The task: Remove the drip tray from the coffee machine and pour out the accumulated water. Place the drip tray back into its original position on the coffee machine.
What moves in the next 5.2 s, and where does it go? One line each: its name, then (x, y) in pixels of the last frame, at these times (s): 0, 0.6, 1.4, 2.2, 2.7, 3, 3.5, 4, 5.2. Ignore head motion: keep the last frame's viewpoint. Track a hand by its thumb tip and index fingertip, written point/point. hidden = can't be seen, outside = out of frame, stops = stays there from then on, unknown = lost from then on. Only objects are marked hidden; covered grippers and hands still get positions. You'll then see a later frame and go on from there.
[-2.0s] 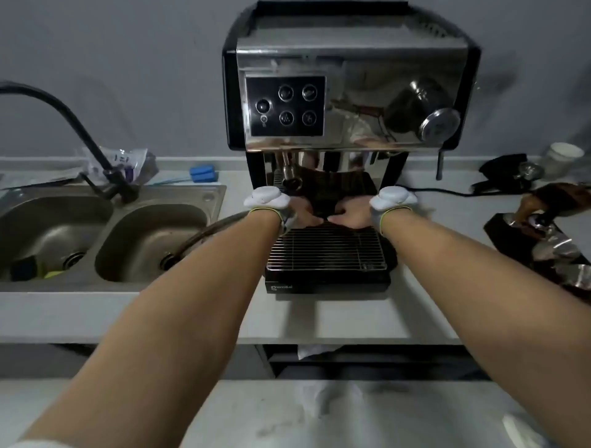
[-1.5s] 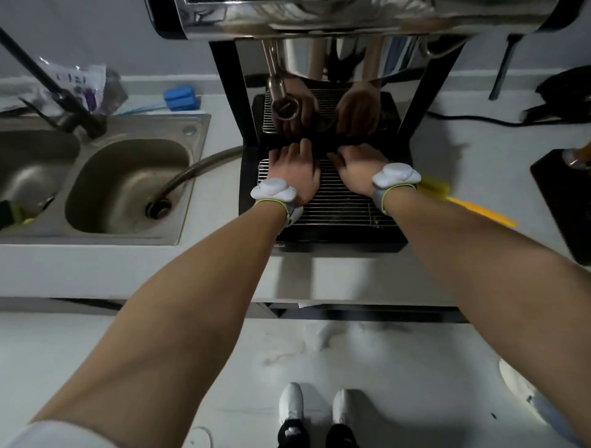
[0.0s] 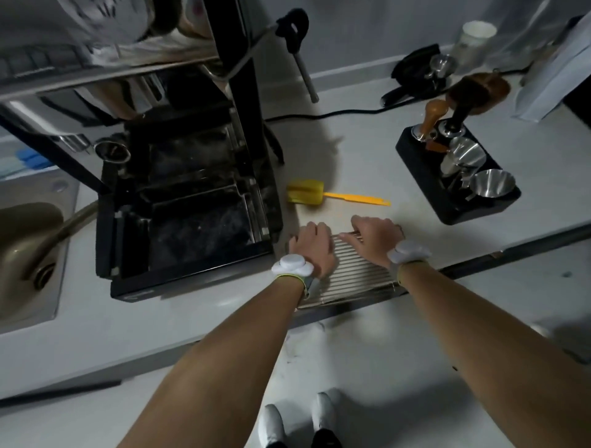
metal wire grate: (351, 268) (339, 265) stops
black drip tray: (192, 231) (192, 231) (197, 238) (50, 253) outside outside outside outside outside
left hand: (329, 251)/(324, 243) (334, 218)/(331, 217) (168, 295)/(164, 268) outside outside outside outside outside outside
right hand: (342, 235)/(360, 233) (350, 216)/(353, 196) (238, 280)/(236, 240) (110, 294)/(111, 262) outside outside outside outside outside

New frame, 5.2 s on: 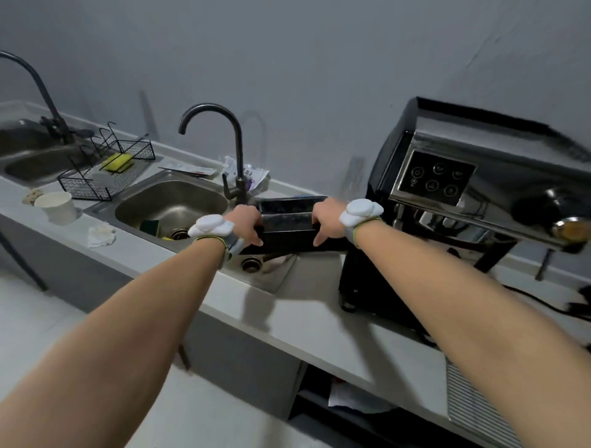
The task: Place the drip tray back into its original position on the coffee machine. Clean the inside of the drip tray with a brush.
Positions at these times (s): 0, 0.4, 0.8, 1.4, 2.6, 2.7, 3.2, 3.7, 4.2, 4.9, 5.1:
black drip tray: (290, 224) (361, 274) (427, 292) (403, 305) (406, 297) (405, 297) (416, 301) (419, 296) stops
yellow sponge brush with orange handle: (538, 353) (538, 353) (538, 353) (538, 353) (538, 353) (538, 353) (538, 353) (538, 353) (538, 353) (504, 342) (508, 350)
left hand: (261, 242)/(256, 228) (329, 285)/(323, 268) (392, 302)/(384, 281) (364, 318)/(369, 306) (368, 312)/(371, 301) (369, 313)/(370, 301) (406, 306)/(396, 287) (562, 294)/(526, 282) (578, 357)/(556, 344) (478, 416)/(483, 389) (477, 415)/(482, 389)
right hand: (312, 246)/(317, 226) (389, 300)/(392, 273) (450, 328)/(456, 305) (420, 344)/(421, 318) (426, 338)/(427, 317) (426, 339)/(427, 317) (435, 319)/(440, 304) outside outside (491, 364)/(500, 349) (508, 364)/(504, 360)

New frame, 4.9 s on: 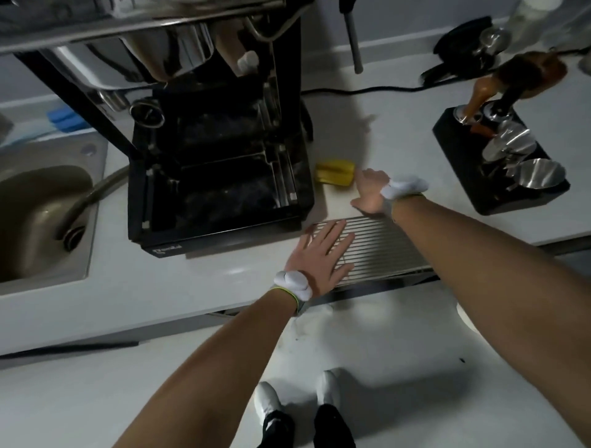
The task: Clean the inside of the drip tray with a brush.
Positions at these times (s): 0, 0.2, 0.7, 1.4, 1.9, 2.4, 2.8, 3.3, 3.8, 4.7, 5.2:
yellow sponge brush with orange handle: (349, 176) (356, 183) (350, 137) (208, 170) (213, 168) (208, 172) (231, 179) (231, 167) (230, 156) (238, 196) (209, 173)
left hand: (348, 264)/(349, 232) (347, 264)/(348, 233) (346, 262)/(349, 232) (338, 255)/(339, 229) stops
right hand: (353, 200)/(360, 176) (369, 190)/(367, 185) (366, 142)/(371, 146) (227, 166)/(239, 176) (230, 163)/(238, 173) (222, 167)/(228, 177) (244, 166)/(244, 175) (251, 159)/(251, 169) (247, 149)/(248, 161) (256, 181)/(259, 194) (224, 164)/(224, 173)

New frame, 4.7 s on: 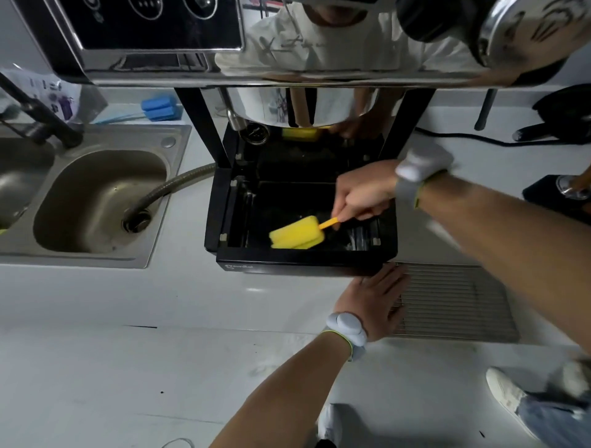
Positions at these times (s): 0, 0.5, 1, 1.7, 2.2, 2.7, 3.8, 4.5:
yellow sponge brush with orange handle: (318, 227) (294, 199) (335, 173) (329, 202) (345, 196) (354, 197) (323, 200) (362, 222)
right hand: (338, 216)/(337, 228) (312, 193)/(307, 200) (353, 168)/(350, 176) (353, 198)/(356, 209) (372, 193)/(380, 203) (377, 191)/(385, 198) (346, 200)/(346, 206) (381, 209)/(384, 212)

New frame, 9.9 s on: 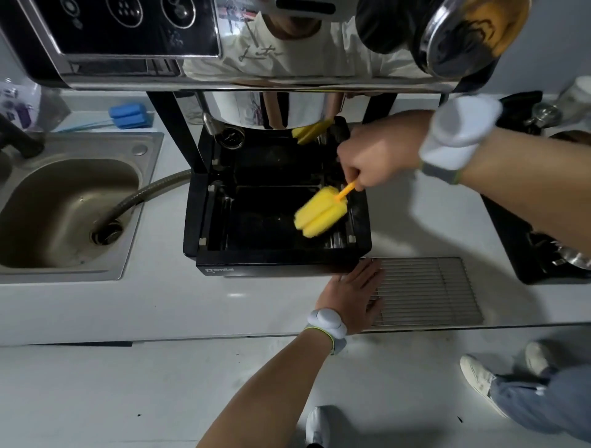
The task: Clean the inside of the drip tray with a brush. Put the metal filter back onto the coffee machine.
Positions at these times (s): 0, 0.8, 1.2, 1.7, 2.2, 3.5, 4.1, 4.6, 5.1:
metal wire grate: (416, 293) (416, 293) (416, 293) (416, 293) (420, 295) (469, 236) (289, 181) (277, 207) (277, 214)
yellow sponge brush with orange handle: (335, 200) (407, 189) (395, 193) (399, 198) stops
left hand: (380, 298)/(381, 268) (380, 299)/(382, 270) (379, 297)/(382, 269) (392, 299)/(385, 266) (412, 309)/(394, 266) (399, 232)/(388, 236) (234, 211)/(275, 176) (250, 223)/(254, 189) (267, 242)/(256, 198)
right hand: (361, 178)/(367, 181) (417, 194)/(423, 211) (411, 210)/(414, 198) (440, 224)/(436, 213) (426, 280)/(445, 268) (514, 241)/(486, 228) (317, 191)/(300, 172) (304, 230)/(291, 190) (276, 246)/(294, 197)

